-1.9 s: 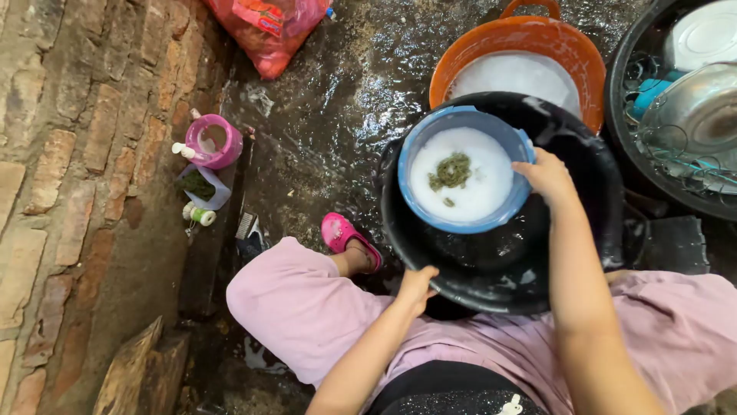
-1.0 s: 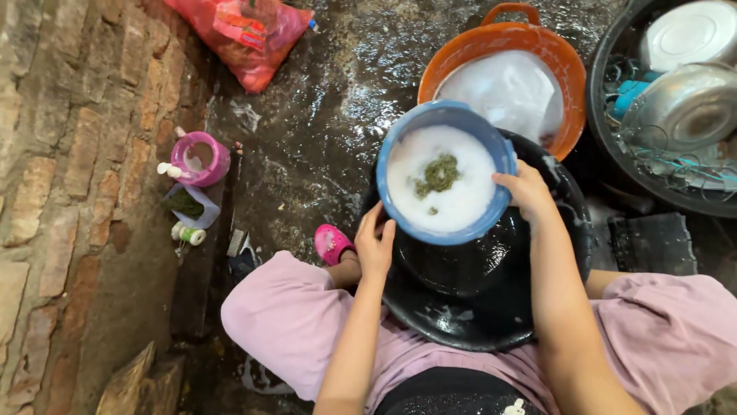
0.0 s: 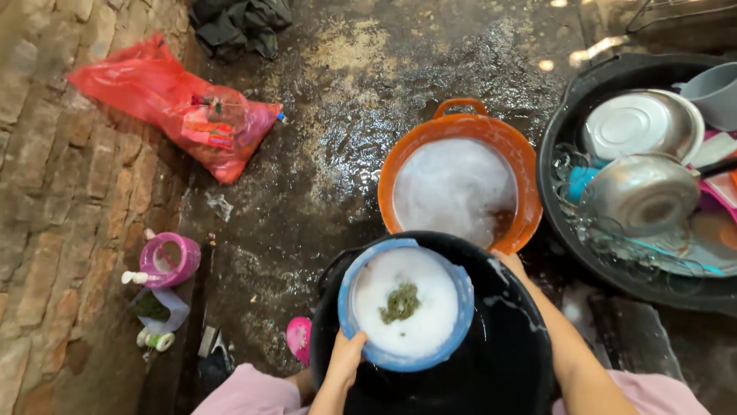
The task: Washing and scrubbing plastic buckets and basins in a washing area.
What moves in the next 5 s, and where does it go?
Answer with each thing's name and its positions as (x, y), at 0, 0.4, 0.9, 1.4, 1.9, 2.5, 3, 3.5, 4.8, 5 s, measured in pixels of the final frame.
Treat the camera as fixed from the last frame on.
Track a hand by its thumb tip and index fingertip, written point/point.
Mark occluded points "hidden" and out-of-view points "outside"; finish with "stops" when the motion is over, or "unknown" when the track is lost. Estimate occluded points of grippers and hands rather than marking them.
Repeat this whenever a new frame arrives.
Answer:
small blue plastic basin: (405, 304) (403, 308) (403, 292) (394, 268) (401, 257) (268, 247) (280, 268) (303, 275) stops
black plastic tub with handles: (435, 340) (435, 340) (435, 340) (455, 275) (466, 269) (466, 269) (466, 269) (466, 269) (467, 291) (463, 291)
orange plastic basin: (459, 184) (446, 172) (429, 146) stops
green scouring pad: (401, 303) (401, 303) (401, 303) (401, 303) (434, 292) (448, 290) (410, 279) (401, 266) (382, 266) (433, 258)
left hand: (366, 332)/(365, 315) (367, 327)/(362, 310) (370, 312)/(365, 296) (364, 315)/(356, 296) (367, 319)/(330, 288) (270, 319)/(268, 304) (279, 295)/(267, 297) (290, 292)/(280, 286) (340, 314)/(337, 296) (339, 311)/(332, 294)
right hand: (491, 248)/(489, 253) (486, 201)/(487, 200) (460, 217)/(452, 207) (475, 197)/(472, 176) (397, 300)/(394, 270) (443, 270)/(452, 257) (400, 326)/(389, 284) (408, 282)/(388, 264) (392, 245)/(391, 241) (422, 268)/(433, 252)

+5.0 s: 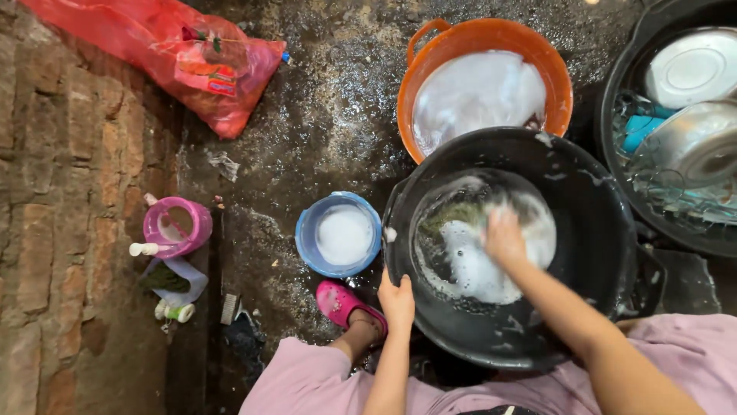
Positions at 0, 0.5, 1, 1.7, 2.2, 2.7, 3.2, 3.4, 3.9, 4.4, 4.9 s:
green scouring pad: (495, 216) (495, 214) (470, 222) (432, 233) (452, 296) (481, 208) (504, 201) (490, 220) (506, 196) (432, 207) (518, 232)
right hand: (483, 227)/(493, 209) (497, 203)/(501, 209) (433, 250)/(430, 242) (437, 217)/(440, 215) (447, 296)/(445, 294) (499, 201)/(500, 203) (493, 218)/(500, 218) (481, 255)/(483, 249) (501, 218)/(508, 213) (429, 225)/(429, 216) (515, 281)/(513, 277)

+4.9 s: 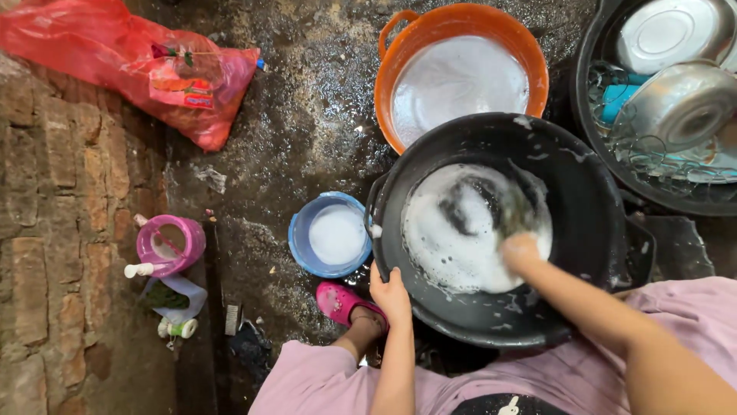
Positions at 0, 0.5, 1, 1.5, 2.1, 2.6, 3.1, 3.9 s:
black plastic tub with handles: (499, 229) (500, 230) (502, 228) (501, 226) (496, 207) (493, 211) (487, 208) (470, 218)
green scouring pad: (514, 214) (438, 201) (486, 189) (418, 236) (405, 223) (400, 209) (384, 209) (463, 173)
left hand: (396, 267)/(386, 253) (399, 267)/(387, 250) (399, 267)/(385, 248) (383, 254)/(382, 245) (386, 256)/(387, 247) (386, 258)/(386, 250) (383, 267)/(381, 258) (350, 247)/(348, 223)
right hand: (515, 263)/(513, 259) (419, 216)/(419, 214) (485, 212)/(487, 196) (415, 248)/(410, 252) (407, 243)/(404, 237) (396, 225)/(400, 214) (380, 224)/(385, 208) (444, 185)/(449, 170)

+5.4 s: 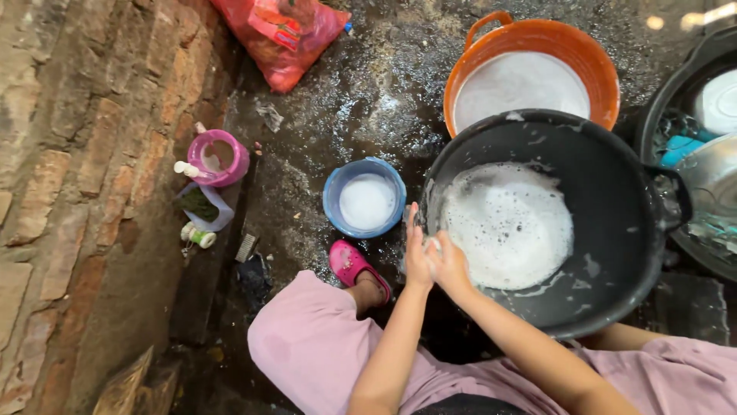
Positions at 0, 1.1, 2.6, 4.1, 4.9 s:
black plastic tub with handles: (541, 224) (541, 220) (539, 227) (533, 211) (537, 212)
green scouring pad: (432, 243) (437, 231) (438, 248) (423, 188) (440, 234)
left hand: (415, 227)/(414, 205) (424, 234)/(415, 209) (420, 218)/(422, 210) (402, 229)/(414, 220) (424, 231)/(428, 222)
right hand: (426, 243)/(432, 239) (427, 231)/(433, 235) (434, 248)/(430, 238) (423, 187)/(431, 165) (446, 251)/(440, 246)

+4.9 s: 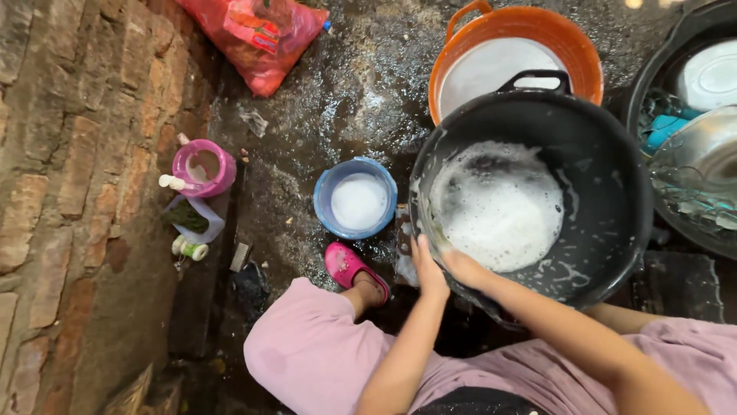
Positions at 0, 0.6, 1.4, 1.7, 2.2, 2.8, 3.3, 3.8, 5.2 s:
black plastic tub with handles: (530, 210) (534, 214) (535, 216) (547, 210) (550, 222) (549, 218) (553, 209) (548, 210) (544, 224)
green scouring pad: (435, 236) (515, 238) (447, 241) (446, 185) (444, 186) (438, 177) (428, 178) (432, 229) (434, 226)
left hand: (417, 236)/(421, 226) (425, 226)/(418, 201) (419, 219)/(412, 202) (429, 248)/(430, 232) (427, 242)/(429, 229) (441, 242)/(430, 229) (474, 259)/(458, 245) (477, 277)/(467, 258) (430, 233)/(427, 219)
right hand: (442, 253)/(436, 249) (500, 257)/(507, 247) (441, 242)/(442, 243) (446, 187)/(446, 178) (439, 197)/(444, 182) (427, 188)/(447, 165) (422, 198)/(448, 165) (430, 256)/(445, 209) (438, 244)/(439, 222)

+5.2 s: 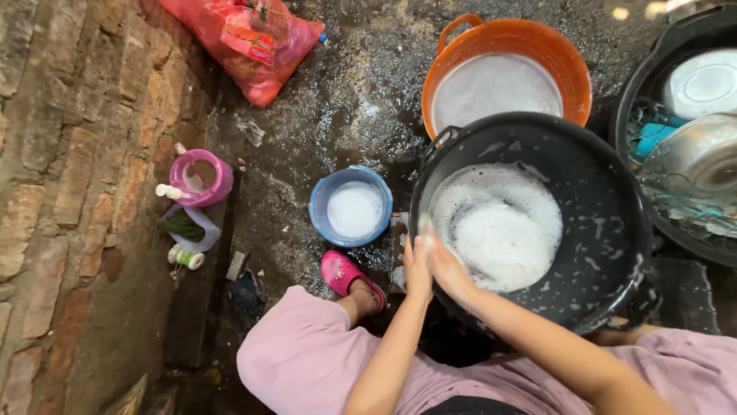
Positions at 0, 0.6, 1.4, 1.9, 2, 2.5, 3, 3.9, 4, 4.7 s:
black plastic tub with handles: (530, 227) (522, 216) (523, 223) (523, 224) (525, 227) (518, 225) (517, 231) (514, 235) (523, 240) (523, 231)
green scouring pad: (425, 231) (416, 217) (415, 193) (413, 184) (408, 210) (407, 180) (423, 186) (419, 261) (419, 231) (535, 215)
left hand: (421, 237)/(418, 224) (418, 255)/(411, 246) (397, 240)/(407, 234) (391, 242)/(411, 231) (388, 240)/(403, 227) (386, 229)/(395, 210) (390, 236)/(403, 213) (400, 254)/(407, 242) (407, 254)/(417, 246) (385, 214)/(389, 203)
right hand: (429, 248)/(429, 227) (422, 224)/(418, 212) (412, 207)/(412, 207) (405, 200)/(420, 173) (397, 233)/(409, 205) (399, 198)/(404, 175) (417, 194)/(424, 182) (423, 267)/(421, 255) (415, 240)/(423, 224) (504, 224)/(518, 203)

